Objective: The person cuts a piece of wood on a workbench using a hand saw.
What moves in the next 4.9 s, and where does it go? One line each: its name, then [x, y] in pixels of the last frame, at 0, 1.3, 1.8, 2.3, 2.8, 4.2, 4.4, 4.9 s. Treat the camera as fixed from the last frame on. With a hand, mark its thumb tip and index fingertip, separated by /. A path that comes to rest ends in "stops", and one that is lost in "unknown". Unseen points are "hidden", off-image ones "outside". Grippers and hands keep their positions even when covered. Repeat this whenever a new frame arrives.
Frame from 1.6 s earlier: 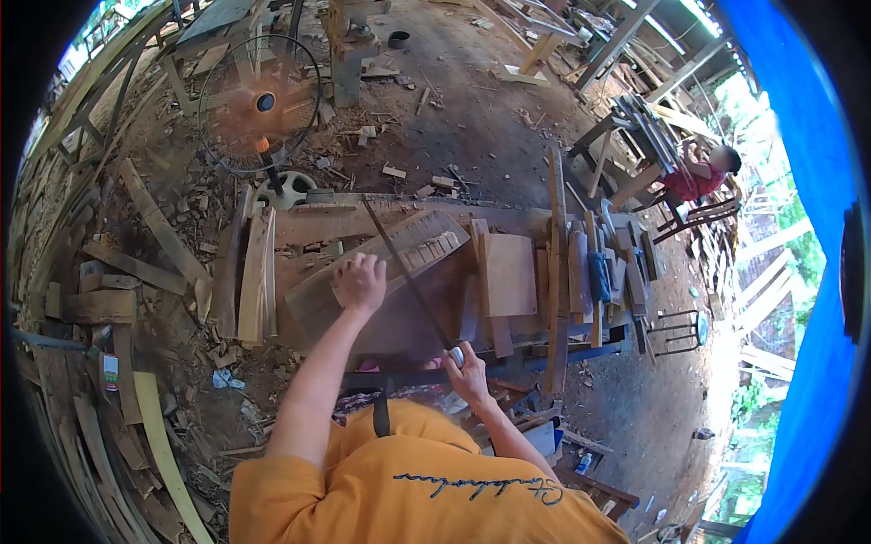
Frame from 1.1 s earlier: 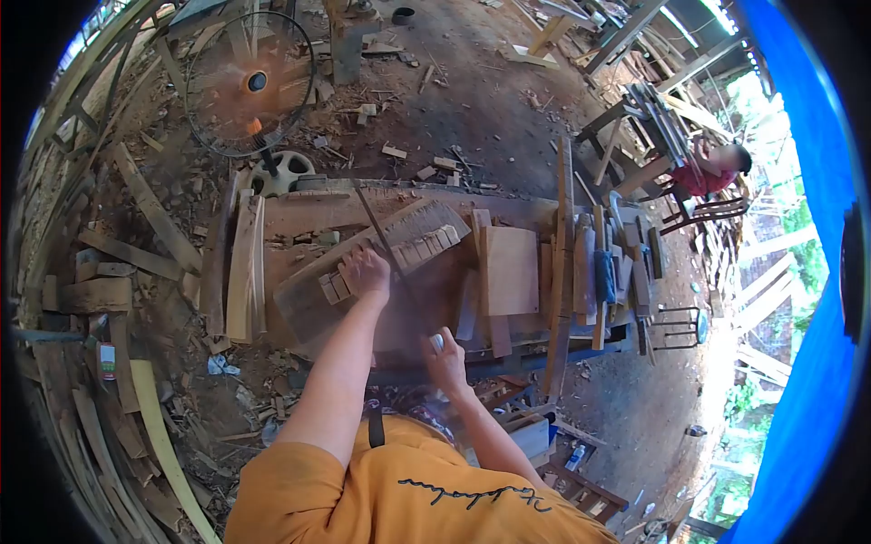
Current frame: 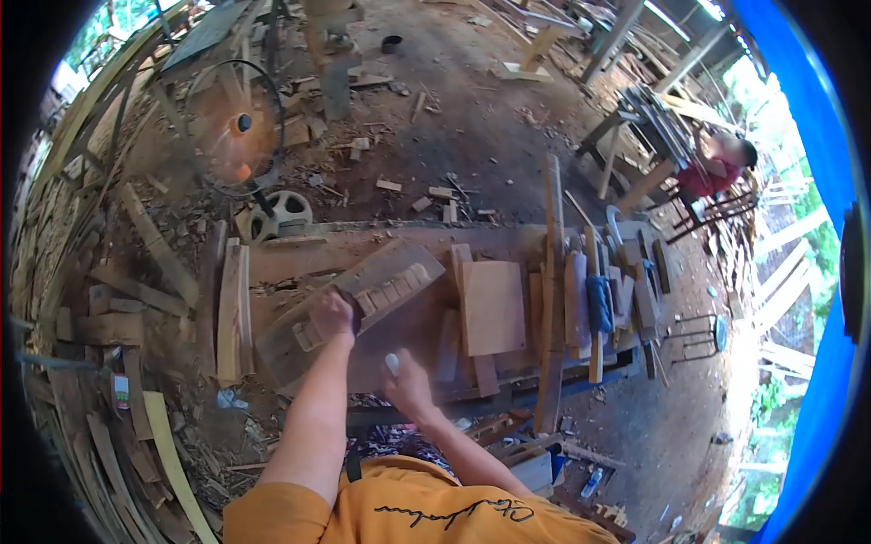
hand saw with pale-tipped handle: [362, 320] [376, 334] [368, 321] [354, 299] [353, 296] [360, 304] [388, 341] [446, 360]
small wooden block: [342, 295] [340, 296] [339, 294] [339, 296] [339, 293] [339, 293] [339, 290] [314, 290]
right hand: [384, 367]/[397, 364] [402, 377]/[413, 375] [397, 366]/[407, 365] [388, 356]/[399, 353] [391, 354]/[402, 354] [399, 361]/[410, 359] [437, 413]/[445, 408] [485, 454]/[494, 448]

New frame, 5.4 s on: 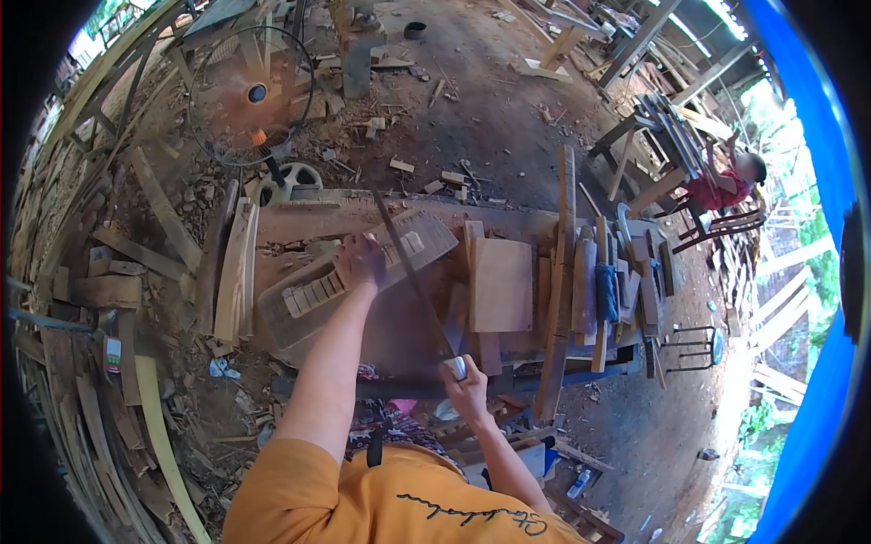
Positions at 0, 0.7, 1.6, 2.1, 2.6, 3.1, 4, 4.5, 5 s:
hand saw with pale-tipped handle: [419, 290] [391, 255] [390, 252] [394, 253] [399, 278] [403, 291] [397, 275] [407, 290] [449, 323]
right hand: [442, 366]/[453, 369] [413, 312]/[427, 315] [418, 313]/[426, 311] [413, 315]/[421, 309] [426, 357]/[433, 346] [430, 370]/[437, 362] [430, 355]/[436, 346] [439, 371]/[449, 368] [463, 389]/[472, 391]

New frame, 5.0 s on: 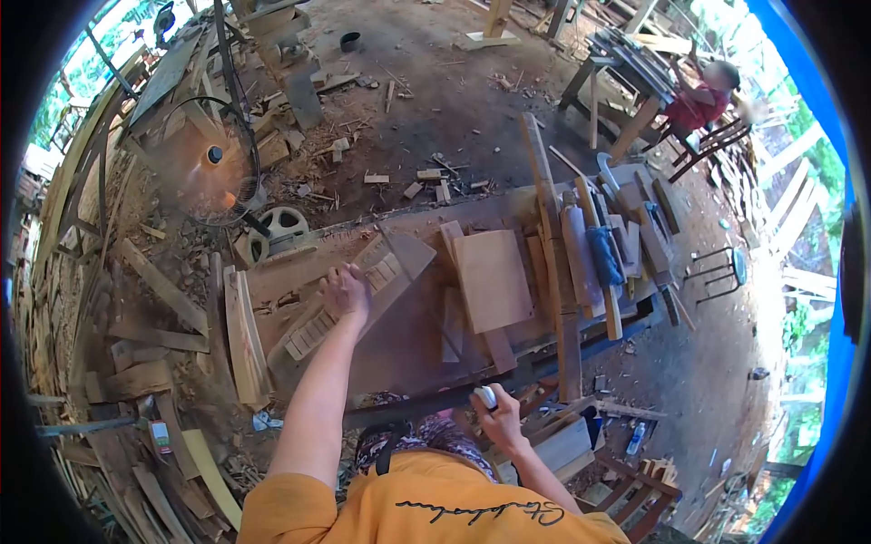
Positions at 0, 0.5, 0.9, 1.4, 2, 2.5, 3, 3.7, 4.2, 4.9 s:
hand saw with pale-tipped handle: [442, 337] [417, 322] [404, 298] [402, 296] [390, 285] [383, 276] [379, 270] [401, 302] [384, 274] [454, 246]
right hand: [472, 398]/[482, 397] [448, 375]/[461, 373] [443, 359]/[456, 359] [436, 351]/[447, 349] [424, 334]/[436, 334] [416, 324]/[430, 325] [409, 317]/[421, 315] [434, 370]/[443, 368] [400, 328]/[412, 326] [474, 339]/[486, 339]

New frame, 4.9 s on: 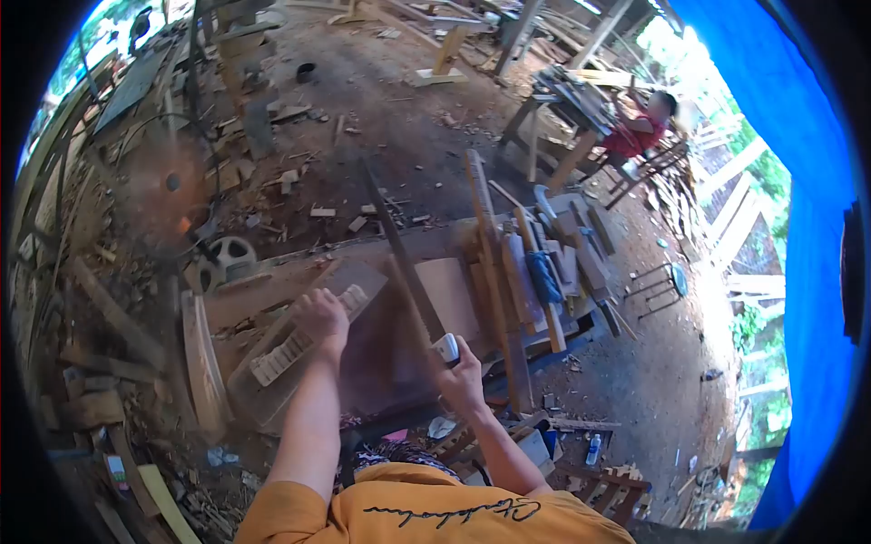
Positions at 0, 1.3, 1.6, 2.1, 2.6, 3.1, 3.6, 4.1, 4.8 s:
hand saw with pale-tipped handle: [408, 269] [447, 352] [436, 354] [434, 358] [430, 346] [396, 352] [389, 341] [376, 347] [371, 330]
left hand: [325, 292]/[318, 296] [315, 349]/[291, 324] [313, 348]/[292, 325] [313, 347]/[292, 326] [312, 347]/[293, 325] [315, 342]/[296, 323] [328, 321]/[308, 299] [304, 349]/[278, 323] [313, 347]/[286, 325]
right hand: [430, 351]/[441, 352] [466, 425]/[475, 423] [453, 428]/[462, 425] [450, 430]/[460, 428] [455, 419]/[466, 417] [445, 426]/[458, 424] [441, 416]/[453, 413] [431, 414]/[443, 410] [417, 399]/[427, 402]

